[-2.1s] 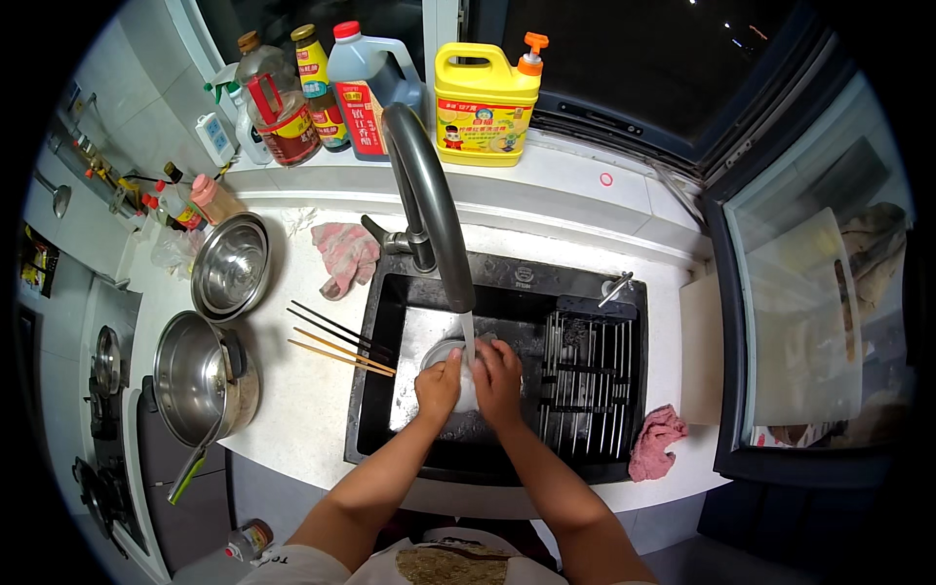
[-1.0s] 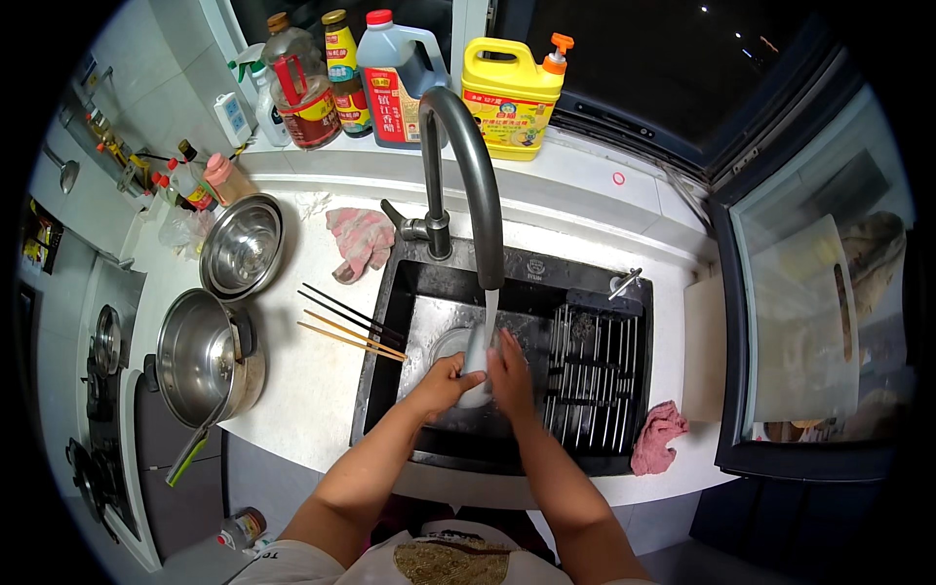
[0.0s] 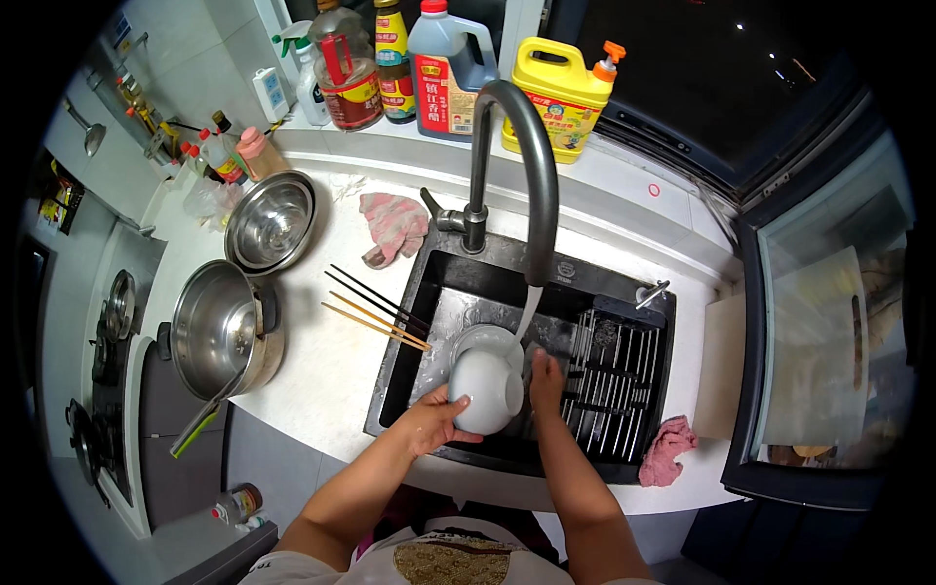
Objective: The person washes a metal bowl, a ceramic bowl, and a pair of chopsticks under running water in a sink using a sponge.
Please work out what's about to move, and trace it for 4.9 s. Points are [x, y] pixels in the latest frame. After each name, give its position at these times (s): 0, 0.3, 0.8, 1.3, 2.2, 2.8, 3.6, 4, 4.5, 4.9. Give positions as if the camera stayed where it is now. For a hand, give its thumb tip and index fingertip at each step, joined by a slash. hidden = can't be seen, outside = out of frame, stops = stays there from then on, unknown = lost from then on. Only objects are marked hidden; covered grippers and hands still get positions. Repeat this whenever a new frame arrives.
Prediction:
white ceramic bowl: [484, 390] [421, 369] [349, 365] [341, 363] stops
white ceramic bowl: [488, 342] [488, 342] [488, 342] [488, 342] [489, 371] [489, 386] [506, 361] [498, 377] [500, 358] [497, 361]
gray scouring sponge: [532, 357] [493, 371] [488, 378] [473, 362] [492, 388] [505, 385] [479, 389] [528, 398] [521, 351] [513, 349]
left hand: [467, 397]/[476, 385] [421, 430]/[428, 419] [363, 416]/[364, 403] [471, 391]/[451, 364] [461, 373]/[460, 357] [463, 382]/[471, 370] [480, 374]/[475, 353] [478, 352]/[497, 360] [480, 331]/[479, 358] [465, 337]/[473, 365]
right hand: [538, 352]/[531, 361] [488, 376]/[503, 370] [486, 391]/[488, 387] [476, 382]/[487, 374] [496, 411]/[486, 397] [512, 404]/[505, 397] [486, 408]/[488, 404] [528, 416]/[527, 405] [520, 355]/[524, 341] [537, 343]/[511, 346]

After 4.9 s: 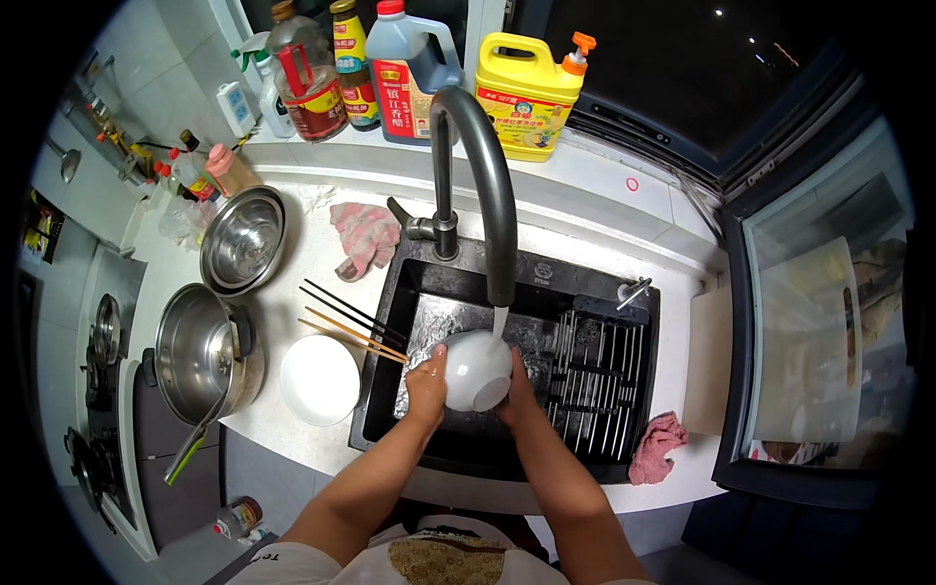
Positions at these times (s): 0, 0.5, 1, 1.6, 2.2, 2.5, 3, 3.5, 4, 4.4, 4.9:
white ceramic bowl: [475, 370] [470, 356] [458, 363] [381, 378] [362, 379] [410, 405] [313, 375] stops
white ceramic bowl: [456, 352] [456, 352] [456, 352] [456, 352] [456, 352] [456, 352] [456, 352] [456, 352] [463, 361] [465, 360] [458, 371]
gray scouring sponge: [492, 356] [479, 355] [490, 362] [476, 377] [461, 380] [442, 380] [407, 378] [463, 371] [453, 390] [449, 398] [443, 410]
metal faucet lever: [396, 211] [396, 211] [396, 211] [396, 211] [396, 211] [396, 211] [396, 211] [396, 211] [411, 197] stops
left hand: [441, 346]/[452, 373] [467, 339]/[471, 346] [471, 392]/[469, 380] [386, 440]/[394, 424] [384, 432]/[380, 423] [385, 430]/[398, 411] [340, 423]/[340, 412] [435, 424]/[433, 402] [417, 191]/[402, 189] [451, 381]/[440, 377] [444, 388]/[434, 385]
right hand: [517, 347]/[491, 351] [477, 371]/[487, 344] [493, 368]/[496, 353] [487, 364]/[481, 372] [454, 372]/[456, 371] [492, 380]/[486, 374] [405, 385]/[408, 369] [461, 376]/[461, 364] [457, 400]/[453, 386] [469, 401]/[470, 400] [451, 416]/[449, 413]

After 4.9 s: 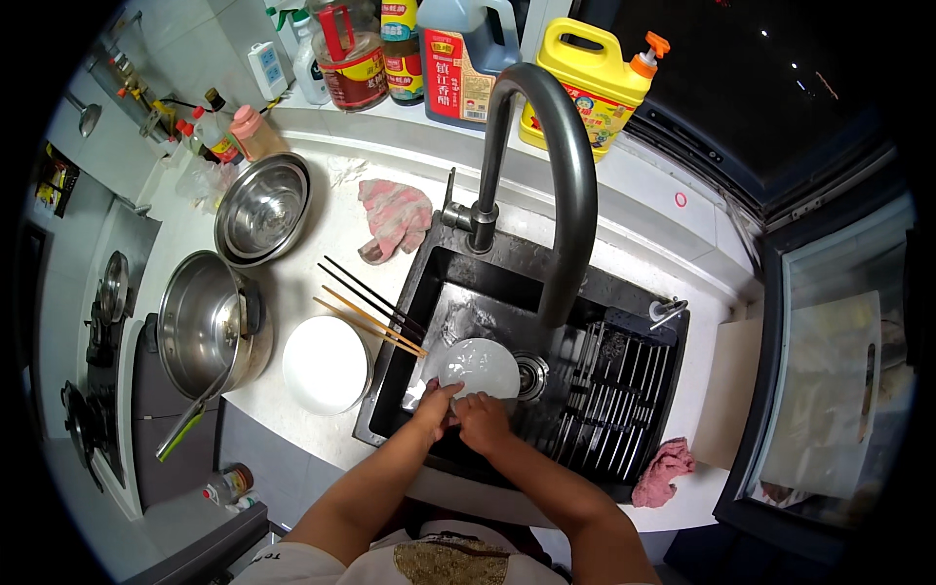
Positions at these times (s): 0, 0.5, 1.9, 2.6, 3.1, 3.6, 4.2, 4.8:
white ceramic bowl: [478, 374] [462, 408] [473, 424] [464, 409] [457, 389] [487, 399] [475, 425] [464, 396]
gray scouring sponge: [455, 409] [471, 421] [511, 406] [516, 383] [486, 355] [520, 356] [504, 368] [508, 367]
left hand: [458, 386]/[448, 380] [448, 409]/[445, 380] [453, 397]/[471, 386] [427, 377]/[446, 388] [432, 382]/[439, 400] [434, 359]/[457, 362] [453, 376]/[459, 378] [416, 387]/[428, 386]
right hand: [462, 417]/[461, 413] [471, 443]/[465, 426] [513, 427]/[507, 419] [510, 384]/[504, 379] [492, 354]/[482, 352] [526, 367]/[506, 357] [513, 363]/[508, 354] [509, 366]/[499, 362]

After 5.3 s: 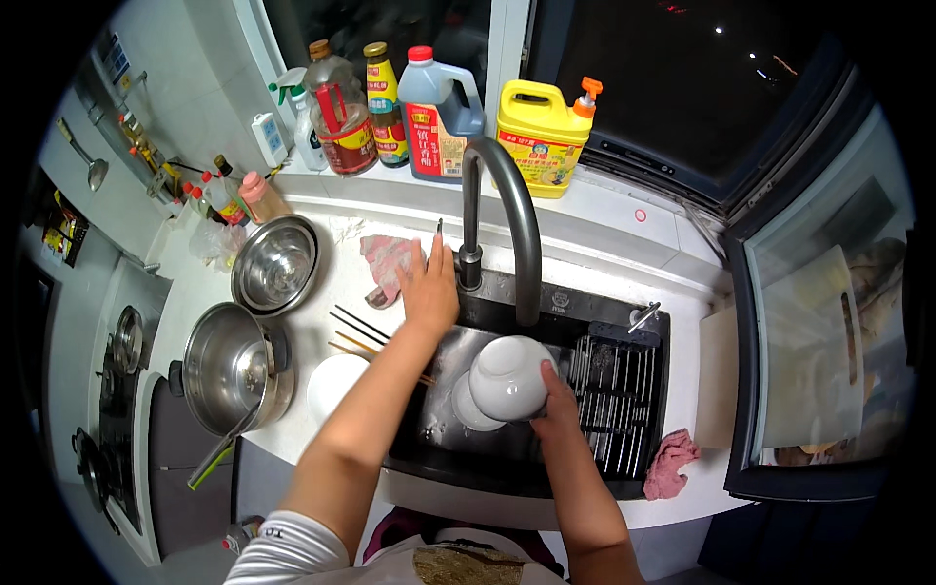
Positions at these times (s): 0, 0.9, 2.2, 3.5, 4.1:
white ceramic bowl: [512, 377] [500, 385] [498, 362] stops
gray scouring sponge: [517, 378] [534, 351] [542, 346] [524, 354] [521, 354]
left hand: [450, 277]/[444, 247] [501, 334]/[498, 349] [457, 344]/[478, 340] [439, 226]/[434, 230] [441, 225]/[439, 228]
right hand: [543, 364]/[538, 363] [525, 348]/[522, 352] [536, 338]/[520, 339] [509, 350]/[512, 372] [506, 346]/[509, 366]

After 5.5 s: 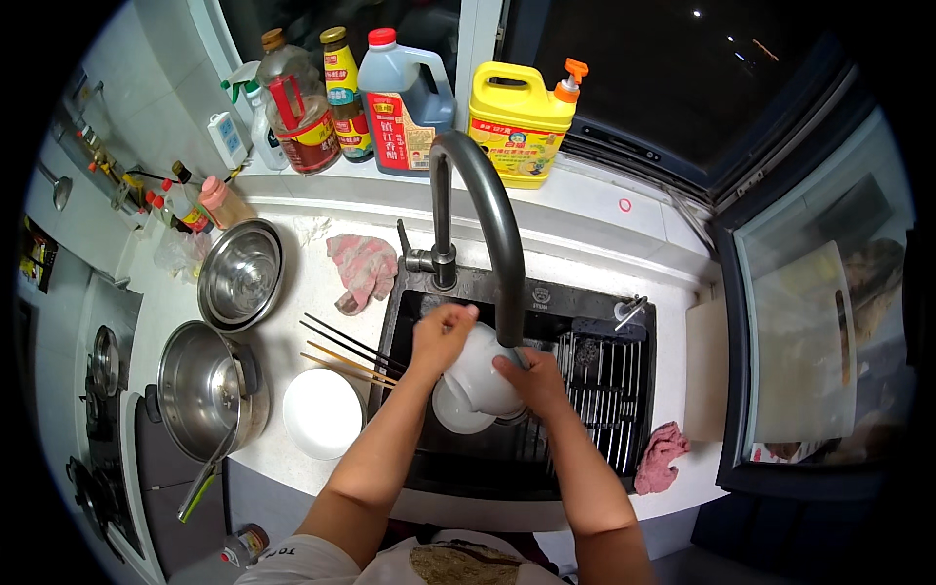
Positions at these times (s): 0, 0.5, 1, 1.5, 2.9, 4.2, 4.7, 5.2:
white ceramic bowl: [484, 371] [466, 373] [477, 359] [481, 352] [459, 370] [315, 411] stops
white ceramic bowl: [458, 412] [458, 412] [458, 412] [458, 412] [458, 412] [458, 412] [468, 365] [477, 396]
gray scouring sponge: [518, 358] [475, 342] [528, 350] [494, 375] [506, 382] [462, 412] [461, 386] [456, 403]
left hand: [470, 307]/[469, 318] [451, 345]/[451, 370] [437, 345]/[460, 340] [474, 350]/[471, 350] [434, 381]/[438, 367] [427, 476]/[424, 457] [460, 452]/[458, 439] [457, 377]/[448, 372]
right hand: [497, 359]/[501, 363] [478, 366]/[487, 340] [522, 335]/[502, 337] [465, 385]/[475, 371] [503, 354]/[480, 356] [466, 429]/[461, 413] [467, 402]/[471, 391] [456, 425]/[455, 416]

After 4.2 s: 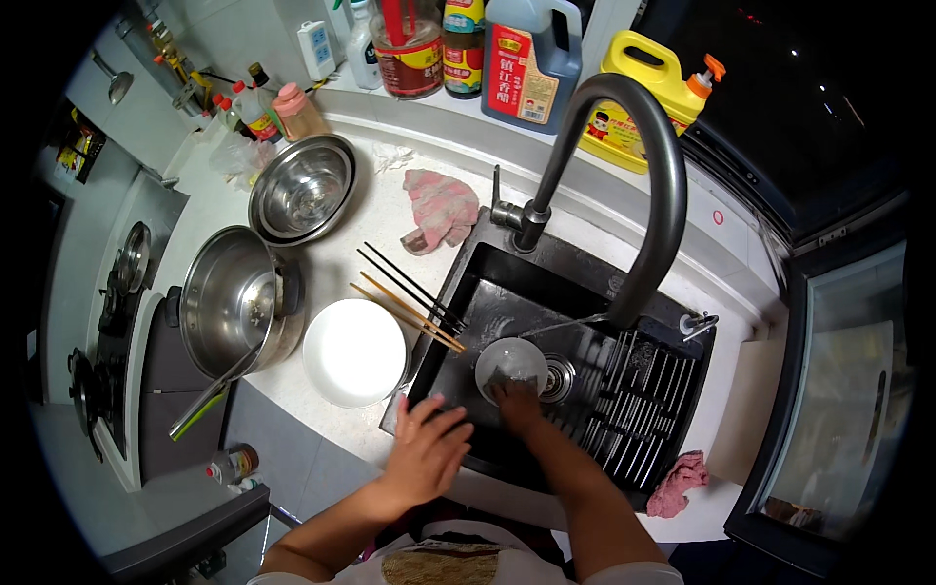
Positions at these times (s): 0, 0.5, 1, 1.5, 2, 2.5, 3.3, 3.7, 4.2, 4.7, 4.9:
white ceramic bowl: [510, 369] [529, 338] [544, 370] [542, 374] [541, 381] [567, 343] [524, 309] [536, 335] [406, 362] [353, 347] [356, 346]
gray scouring sponge: [500, 383] [507, 357] [505, 374] [493, 382] [543, 378] [590, 373] [547, 351] [555, 373] [531, 368] [516, 372] [528, 363]
left hand: [460, 447]/[464, 426] [499, 428]/[500, 414] [515, 347]/[504, 339] [500, 353]/[504, 340] [518, 331]/[522, 347] [511, 300]/[536, 306] [459, 291]/[475, 286] [505, 345]/[517, 324] [411, 435]/[422, 419] [372, 410]/[379, 394] [409, 417]/[413, 395]
right hand: [500, 402]/[498, 384] [508, 375]/[516, 365] [499, 398]/[499, 387] [496, 398]/[503, 386] [521, 390]/[532, 379] [609, 333]/[580, 325] [579, 311]/[549, 308] [566, 331]/[546, 329] [542, 350]/[533, 350] [525, 355]/[518, 355] [532, 354]/[532, 356]

